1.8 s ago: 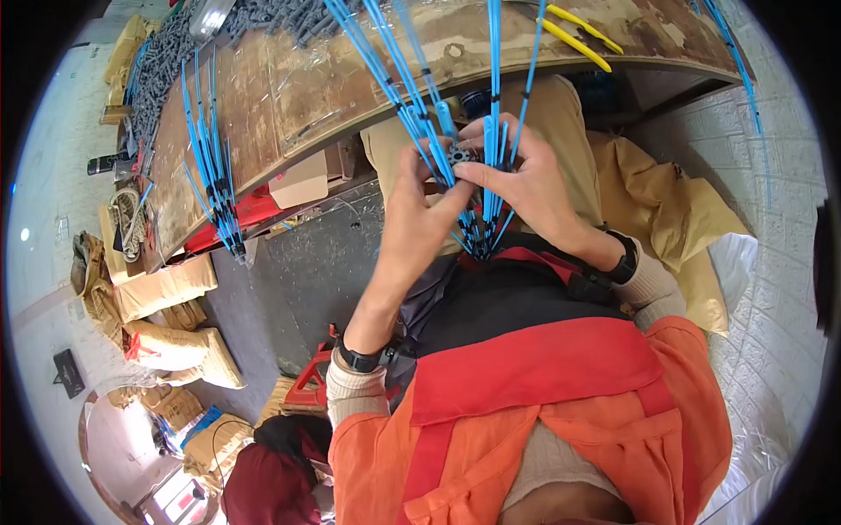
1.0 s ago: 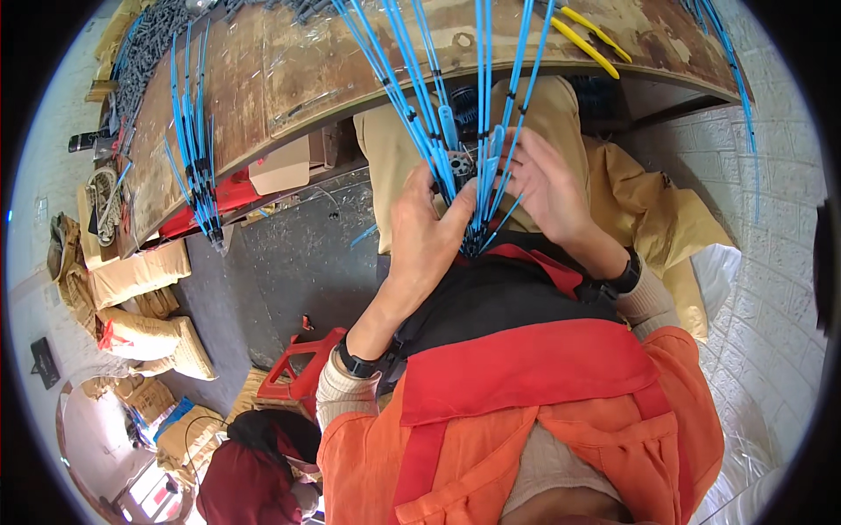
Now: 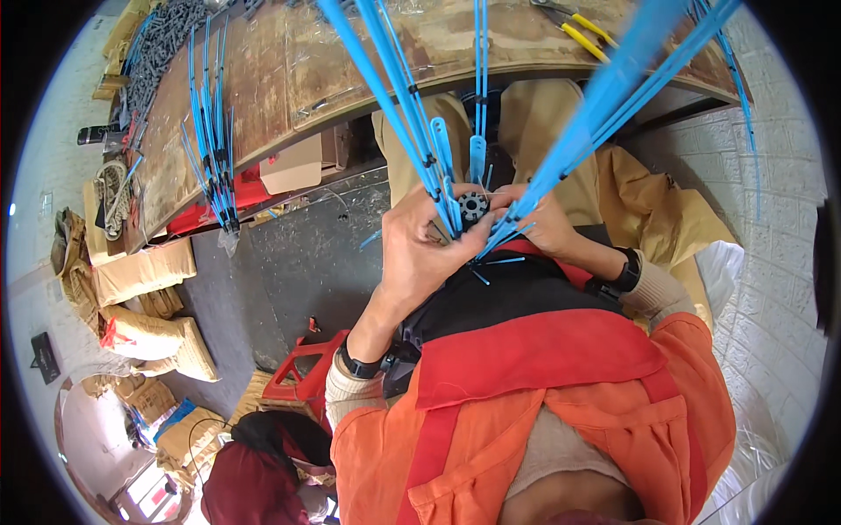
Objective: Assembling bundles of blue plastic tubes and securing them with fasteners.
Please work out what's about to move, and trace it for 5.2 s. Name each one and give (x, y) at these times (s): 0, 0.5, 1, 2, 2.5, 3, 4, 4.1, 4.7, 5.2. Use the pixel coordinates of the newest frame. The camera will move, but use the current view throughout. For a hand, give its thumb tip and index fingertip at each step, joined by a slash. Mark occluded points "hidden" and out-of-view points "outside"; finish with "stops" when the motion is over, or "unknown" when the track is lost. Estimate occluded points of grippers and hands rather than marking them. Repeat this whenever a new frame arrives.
blue umbrella rib assembly with gray hub: (476, 184) (419, 131) (390, 143) (414, 201) (420, 186) (418, 185) (414, 178) (413, 180) (423, 179) (275, 145)
yellow-handled cutting pliers: (581, 29) (581, 29) (599, 44) (528, 221) (538, 213) (530, 222) (515, 201) (519, 203) (524, 203) (514, 92)
left hand: (482, 221)/(478, 199) (461, 174)/(448, 151) (444, 177)/(436, 158) (475, 248)/(478, 196) (473, 230)/(475, 183) (472, 237)/(483, 188) (467, 212)/(455, 184) (467, 211)/(454, 187) (466, 217)/(457, 191) (275, 99)/(287, 100)
right hand: (491, 217)/(482, 213) (530, 145)/(527, 134) (590, 77)/(570, 58) (534, 238)/(505, 206) (549, 259)/(534, 219) (546, 269)/(533, 258) (509, 213)/(519, 218) (514, 210)/(526, 216) (530, 220)/(531, 199) (506, 125)/(512, 128)

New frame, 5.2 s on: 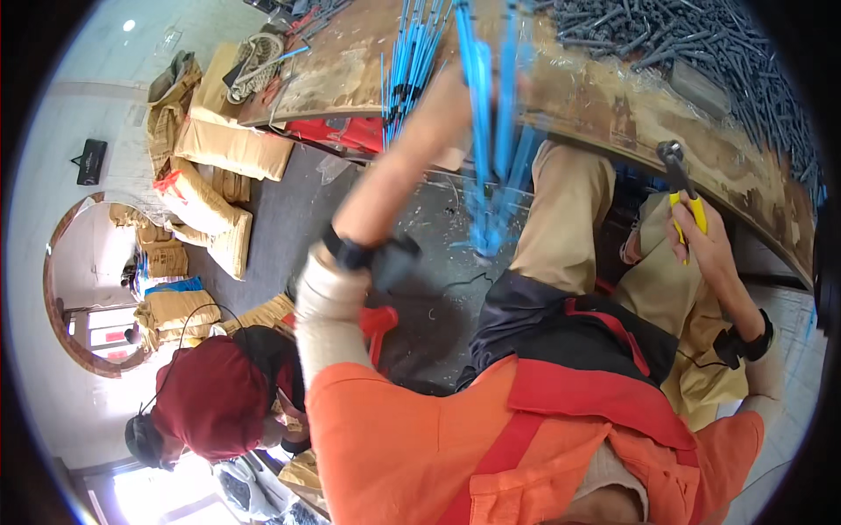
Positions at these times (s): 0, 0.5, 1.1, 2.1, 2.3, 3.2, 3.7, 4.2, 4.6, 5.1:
blue umbrella rib assembly with gray hub: (490, 118) (434, 73) (454, 55) stops
yellow-handled cutting pliers: (683, 197) (662, 235) (723, 193) (738, 180) stops
small bunch of blue ribs: (820, 262) (820, 262) (820, 262) (820, 262) (820, 262) hidden hidden outside (690, 16) (690, 16)
left hand: (518, 83)/(516, 89) (444, 5)/(436, 25) (616, 94)/(626, 87) (725, 347)/(729, 348) (727, 370)/(728, 372) (663, 292)/(668, 298) (656, 284)/(663, 289) (647, 267)/(653, 270) (673, 292)/(675, 294) (693, 403)/(695, 407)
right hand: (666, 218)/(666, 222) (657, 248)/(659, 250) (723, 214)/(736, 184) (742, 387)/(749, 379) unknown

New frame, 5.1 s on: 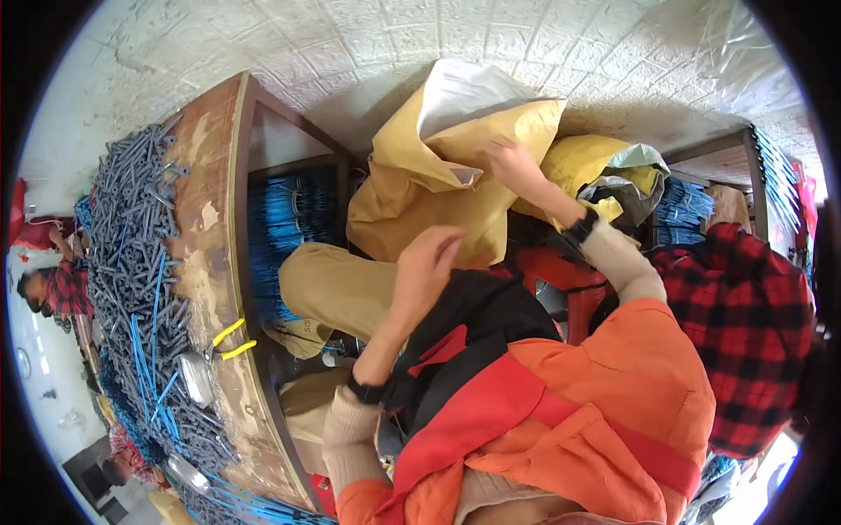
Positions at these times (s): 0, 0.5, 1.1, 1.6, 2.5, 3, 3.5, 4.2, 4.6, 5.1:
tan sack with white lining: (447, 177) (451, 189) (439, 210) (434, 260) (393, 253) (341, 242) (337, 245) (350, 255) (330, 243) (332, 250)
left hand: (455, 244)/(460, 232) (351, 212)/(355, 204) (414, 290)/(407, 276) (370, 364)/(372, 353) (331, 326)/(342, 317) (330, 306)/(325, 291) (331, 307)/(325, 293) (324, 307)/(327, 301) (332, 291)/(328, 278) (331, 307)/(333, 290)
right hand: (498, 157)/(482, 151) (448, 146)/(446, 143) (525, 224)/(517, 220) (431, 239)/(436, 233) (397, 243)/(395, 234) (402, 242)/(405, 230) (394, 241)/(393, 234) (396, 239)/(387, 222) (384, 228)/(380, 213) (394, 226)/(391, 211)

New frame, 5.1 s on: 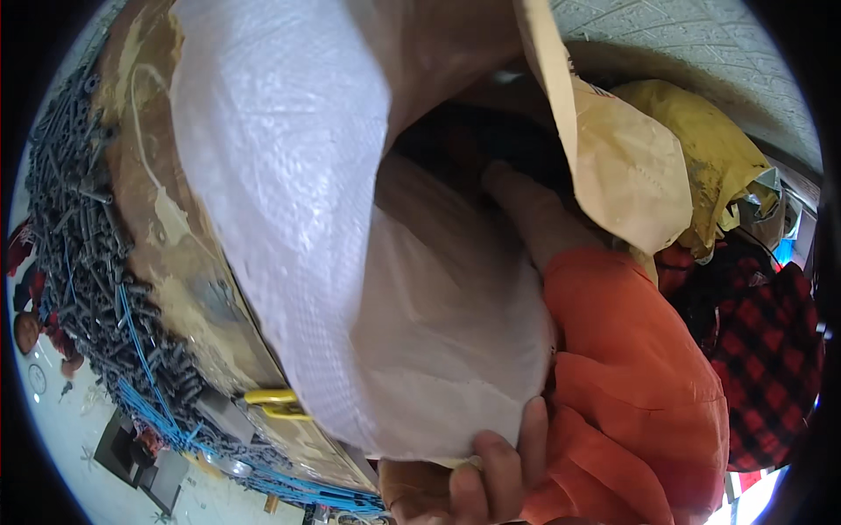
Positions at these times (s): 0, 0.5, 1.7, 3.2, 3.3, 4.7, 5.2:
tan sack with white lining: (420, 230) (511, 261) (423, 245) (462, 202) (460, 201) (583, 289) (572, 274)
left hand: (518, 433)/(530, 417) (551, 430)/(541, 404) (535, 407)/(539, 401) (532, 391)/(531, 368) (530, 391)/(531, 367) (479, 416)/(489, 405) (479, 416)/(500, 401)
right hand: (444, 139)/(440, 119) (473, 130)/(459, 103) (448, 172)/(446, 156) (128, 307)/(114, 290) (126, 306)/(112, 289) (463, 157)/(445, 131) (454, 177)/(443, 151)

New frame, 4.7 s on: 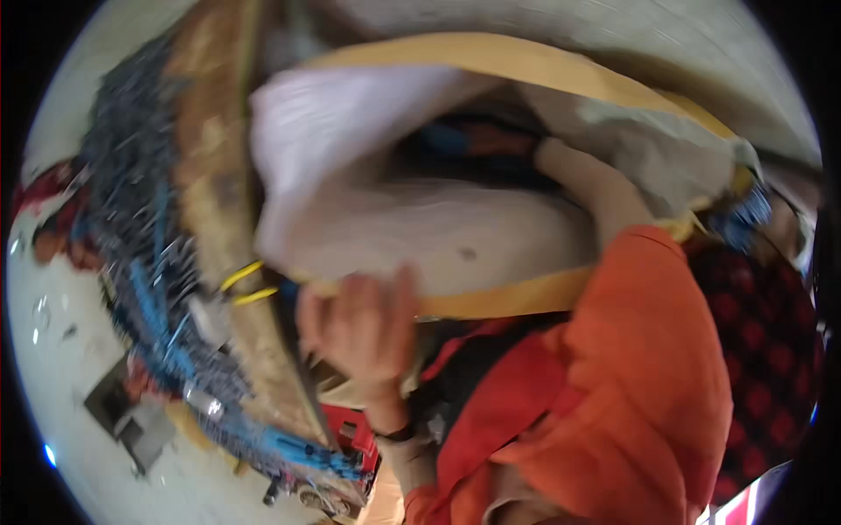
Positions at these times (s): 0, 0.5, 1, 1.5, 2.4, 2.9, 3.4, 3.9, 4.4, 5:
tan sack with white lining: (473, 184) (484, 190) (447, 188) (436, 172) (437, 175) (500, 174) (499, 143) (545, 131) stops
large bundle of blue ribs: hidden hidden hidden hidden hidden hidden hidden outside (265, 439) (180, 160)
left hand: (398, 292)/(401, 269) (401, 300)/(416, 282) (414, 315)/(412, 291) (429, 285)/(425, 252) (437, 277)/(428, 246) (451, 293)/(448, 259) (422, 404)/(425, 397) (328, 393)/(335, 373) (320, 276)/(419, 259) (367, 140)/(402, 65)
right hand: (465, 159)/(455, 137) (460, 179)/(454, 156) (458, 182)/(452, 165) (359, 170)/(346, 153) (364, 179)/(349, 164) (420, 173)/(401, 156) (409, 190)/(393, 164) (398, 421)/(366, 387) (465, 379)/(438, 369) (425, 79)/(435, 78)

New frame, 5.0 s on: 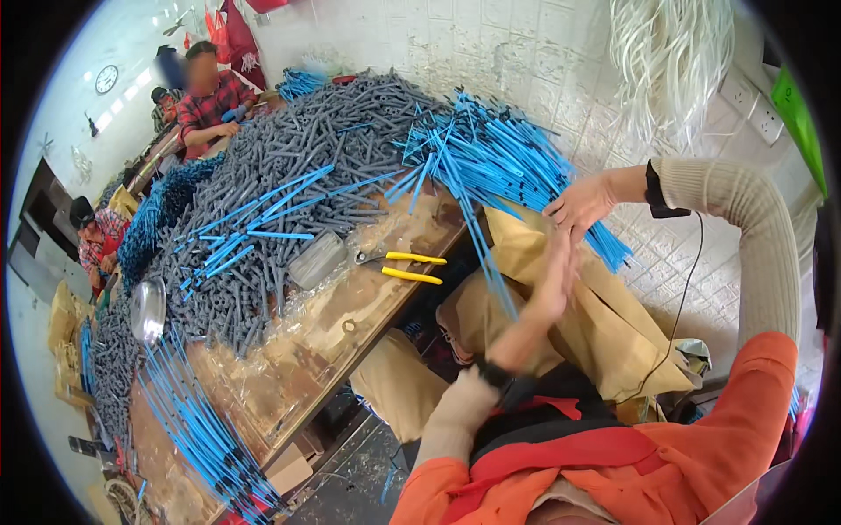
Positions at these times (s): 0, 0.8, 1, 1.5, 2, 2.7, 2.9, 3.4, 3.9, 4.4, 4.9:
tan sack with white lining: (591, 315) (591, 315) (591, 315) (591, 315) (591, 315) (566, 313) (559, 327) (578, 324) (582, 326) (555, 330) (547, 314)
large bundle of blue ribs: (506, 168) (508, 160) (500, 147) (475, 124) (482, 133) (530, 144) stops
left hand: (561, 234)/(572, 223) (464, 179)/(483, 197) (466, 165)/(484, 184) (442, 136)/(463, 147) (444, 128)/(452, 160) (519, 264)/(514, 255) (497, 271)/(494, 263) (508, 284)/(505, 261) (507, 311)/(519, 300) (442, 294)/(456, 282) (471, 269)/(470, 248)
right hand: (574, 235)/(577, 237) (572, 216)/(571, 216) (571, 202)/(570, 202) (544, 164)/(540, 166) (571, 294)/(573, 286) (578, 331)/(556, 297) (584, 307)/(572, 285) (531, 248)/(533, 252) (560, 208)/(556, 213) (567, 187)/(559, 172) (610, 289)/(603, 281)

